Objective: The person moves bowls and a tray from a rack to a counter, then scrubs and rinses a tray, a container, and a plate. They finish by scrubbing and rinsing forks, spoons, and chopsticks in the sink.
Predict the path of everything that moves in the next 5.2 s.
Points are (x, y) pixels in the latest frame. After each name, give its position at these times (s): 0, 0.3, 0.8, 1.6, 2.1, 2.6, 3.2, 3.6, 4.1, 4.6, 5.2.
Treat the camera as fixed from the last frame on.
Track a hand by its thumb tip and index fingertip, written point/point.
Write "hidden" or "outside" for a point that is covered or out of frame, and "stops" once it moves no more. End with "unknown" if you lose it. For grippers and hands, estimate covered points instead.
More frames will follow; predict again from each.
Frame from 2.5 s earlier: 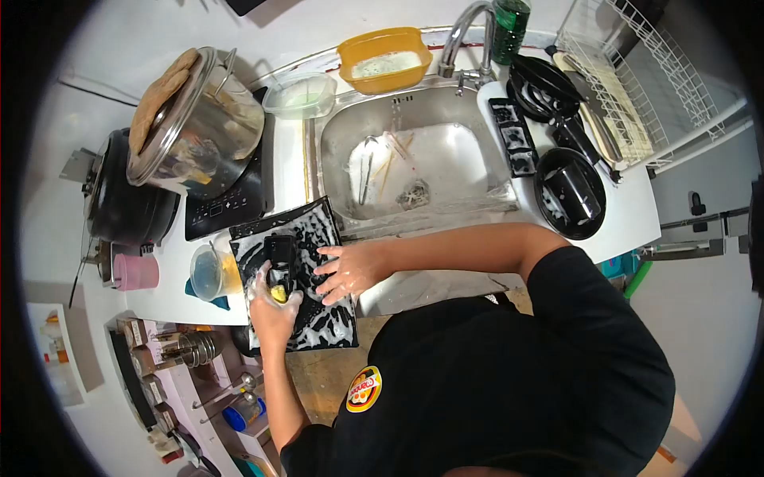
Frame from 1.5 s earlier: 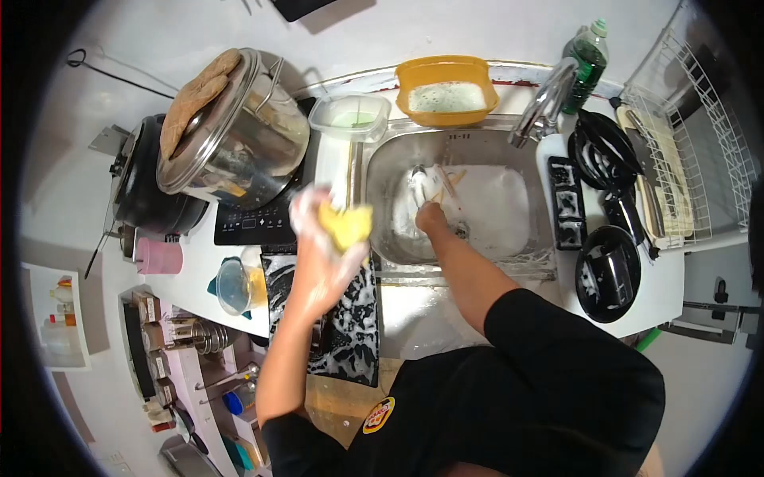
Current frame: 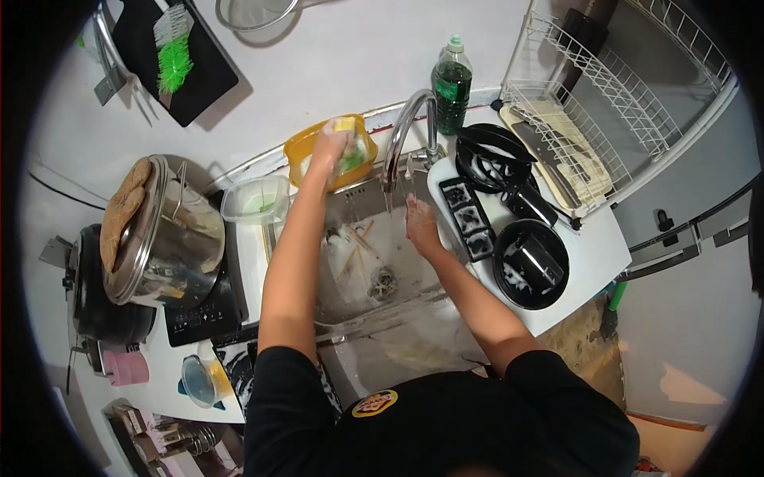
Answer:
yellow and green sponge: (345, 126) (392, 216) (361, 168) (336, 162) stops
metal tongs: hidden (398, 213) (398, 230) (397, 223) (384, 221) (381, 225) (385, 252) (387, 229) (377, 229) (375, 235) (374, 221)
left hand: (351, 136)/(352, 128) (378, 187)/(390, 192) (386, 170)/(371, 164) (396, 226)/(396, 234) (370, 232)/(372, 230) (368, 240)/(365, 237) (401, 232)/(401, 243) (392, 234)/(382, 229) (378, 242)/(367, 242) (368, 252)/(361, 246) (374, 236)/(376, 233)
right hand: (409, 196)/(407, 216) (395, 220)/(399, 228) (402, 232)/(406, 259) (402, 218)/(412, 209) (389, 224)/(389, 220) (393, 220)/(393, 216) (399, 229)/(393, 218) (393, 210)/(389, 214) (382, 209)/(378, 214) (386, 219)/(389, 224) (399, 211)/(398, 212)

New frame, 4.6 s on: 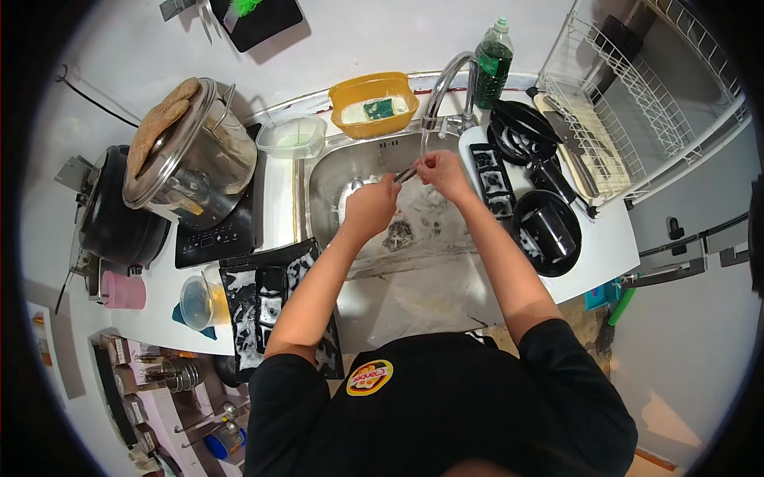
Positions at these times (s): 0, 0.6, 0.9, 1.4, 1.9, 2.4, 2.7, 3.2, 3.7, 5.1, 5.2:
yellow and green sponge: (378, 109) (378, 109) (378, 109) (382, 104) (428, 169) (427, 180) (405, 171) (400, 155) (414, 181) (408, 184) (392, 163)
metal tongs: (406, 174) (407, 161) (425, 196) (420, 170) (424, 195) (440, 193) (417, 192) (419, 188) (433, 196) (427, 188) (423, 196)
left hand: (397, 187)/(391, 183) (404, 174)/(406, 174) (405, 138)/(404, 139) (385, 97)/(379, 93) (412, 159)/(413, 153) (430, 172)/(422, 168) (395, 157)/(410, 159) (391, 137)/(396, 144) (394, 166)/(421, 167) (399, 164)/(410, 165) (380, 153)/(391, 153)
right hand: (417, 163)/(419, 170) (430, 160)/(429, 162) (415, 174)/(416, 176) (416, 177)/(420, 174) (429, 170)/(420, 170) (432, 177)/(432, 191) (417, 199)/(420, 202) (427, 191)/(426, 206) (427, 191)/(437, 207) (432, 197)/(436, 208) (432, 206)/(437, 217)

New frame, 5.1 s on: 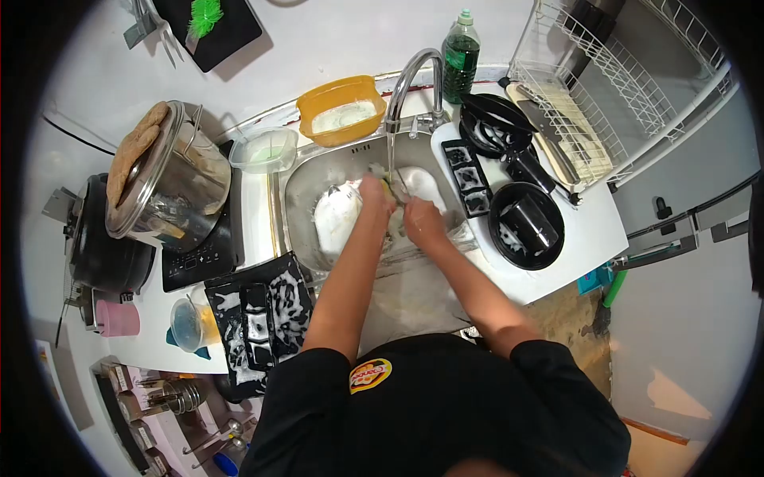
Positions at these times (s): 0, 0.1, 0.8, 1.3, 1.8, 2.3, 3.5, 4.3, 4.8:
yellow and green sponge: (383, 187) (364, 168) (359, 162) (364, 170) (335, 90) (344, 117) stops
metal tongs: (401, 191) (397, 199) (394, 193) (394, 209) (500, 122) (504, 130) stops
wooden chopsticks: (359, 200) (359, 200) (359, 200) (359, 200) (359, 200) (359, 200) (404, 149) hidden hidden
left hand: (372, 168)/(383, 168) (351, 159)/(363, 159) (339, 153)/(359, 154) (346, 158)/(366, 161) (339, 81)/(335, 71) (353, 172)/(353, 174) (406, 167)/(398, 168) (414, 216)/(417, 208) (412, 224)/(421, 211)
right hand: (406, 199)/(412, 210) (407, 209)/(413, 219) (405, 198)/(409, 213) (389, 204)/(399, 223) (506, 129)/(518, 134) (385, 166)/(385, 176) (418, 160)/(417, 154) (428, 179)/(424, 178) (427, 182)/(424, 185)

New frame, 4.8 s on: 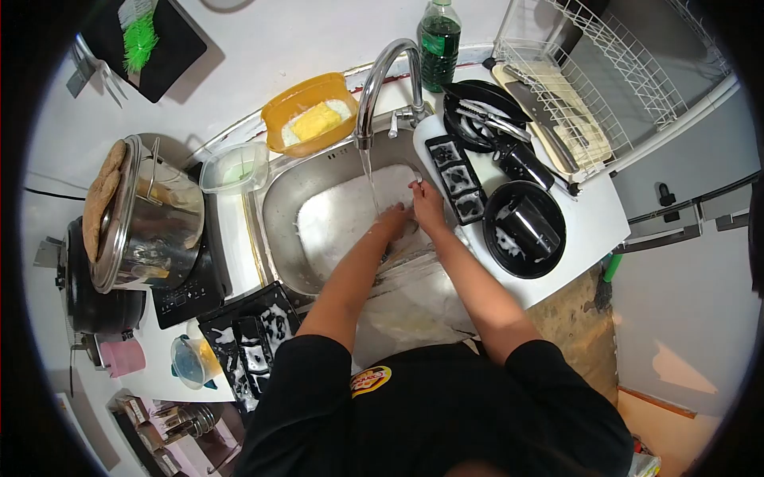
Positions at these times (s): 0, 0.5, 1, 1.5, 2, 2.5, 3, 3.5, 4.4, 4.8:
bunch of forks and spoons: hidden (391, 190) (406, 172) (403, 177) (404, 177) (411, 177) (401, 189) (399, 195) (364, 172) (407, 174)
left hand: (402, 227)/(410, 211) (394, 192)/(390, 191) (391, 166)/(400, 171) (402, 241)/(404, 234) (371, 238)/(367, 226) (386, 191)/(390, 184) (375, 149)/(358, 135) (347, 166)/(333, 155) (409, 250)/(402, 231) (360, 193)/(354, 177)
right hand: (413, 184)/(410, 187) (414, 181)/(411, 178) (413, 183)/(414, 189) (408, 192)/(408, 196) (411, 190)/(412, 192) (412, 192)/(412, 189) (397, 194)/(396, 190) (392, 207)/(394, 201) (381, 189)/(381, 189) (412, 191)/(413, 188)

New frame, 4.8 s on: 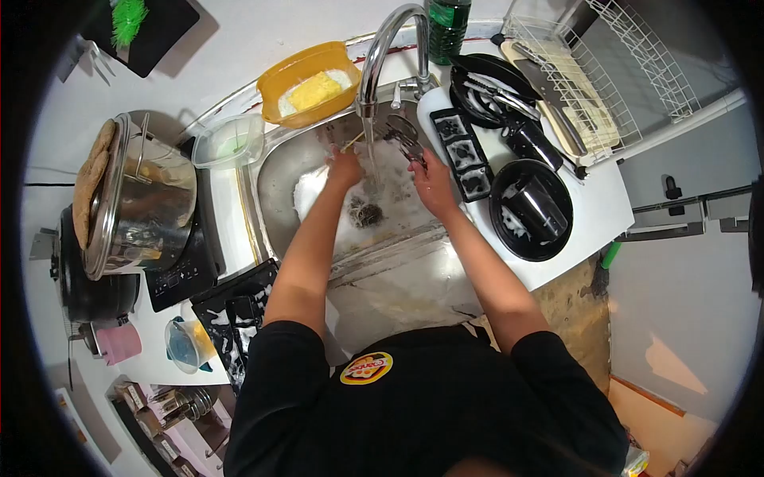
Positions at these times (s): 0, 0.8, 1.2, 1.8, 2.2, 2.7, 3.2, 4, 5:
steel wool scrubber: (366, 215) (399, 198) (400, 196) (395, 187) (362, 152) (398, 156) (367, 133) (375, 150) (228, 144)
bunch of forks and spoons: (411, 147) (416, 145) (414, 145) (411, 157) (412, 151) (419, 167) (418, 159) (381, 196) (391, 178)
left hand: (360, 167)/(353, 150) (393, 198)/(391, 185) (389, 202)/(382, 193) (393, 163)/(395, 163) (372, 154)/(360, 133) (388, 148)/(393, 133) (373, 146)/(376, 120) (375, 168)/(374, 154) (374, 132)/(382, 129)
right hand: (416, 165)/(416, 162) (417, 166)/(424, 148) (417, 164)/(422, 154) (399, 172)/(403, 166) (409, 164)/(410, 170) (409, 165)/(415, 169) (403, 165)/(407, 169) (367, 167)/(362, 167) (381, 168)/(378, 166)

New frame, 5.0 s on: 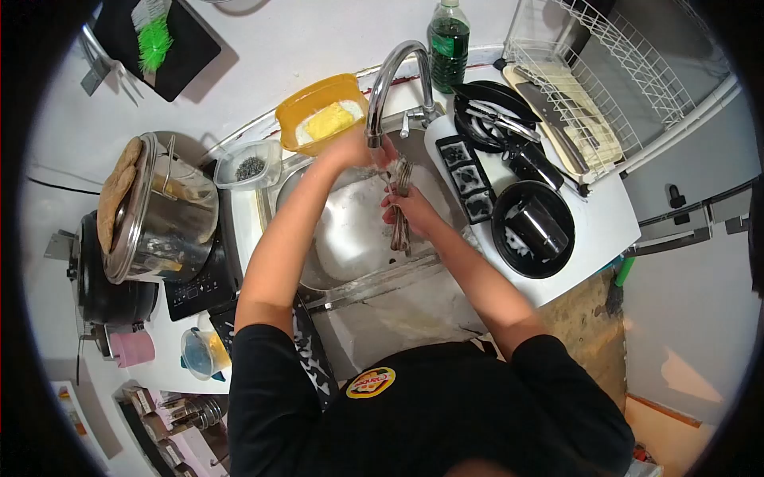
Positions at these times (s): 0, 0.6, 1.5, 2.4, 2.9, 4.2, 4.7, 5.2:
yellow and green sponge: (328, 122) (328, 122) (349, 139) (342, 198) (415, 201) (387, 178) (348, 187) (321, 194)
bunch of forks and spoons: (400, 203) (410, 196) (399, 182) (388, 208) (428, 230) (421, 225) (379, 228) (405, 192)
left hand: (383, 160)/(391, 157) (373, 108)/(376, 106) (359, 150)/(360, 126) (315, 171)/(347, 183) (412, 185)/(417, 191) (389, 169)/(392, 176) (328, 164)/(349, 171) (308, 171)/(322, 171)
right hand: (391, 193)/(388, 192) (404, 195)/(404, 191) (381, 187)/(382, 188) (386, 221)/(388, 215) (419, 219)/(415, 222) (411, 236)/(414, 247) (382, 245)/(392, 250) (421, 222)/(417, 214)

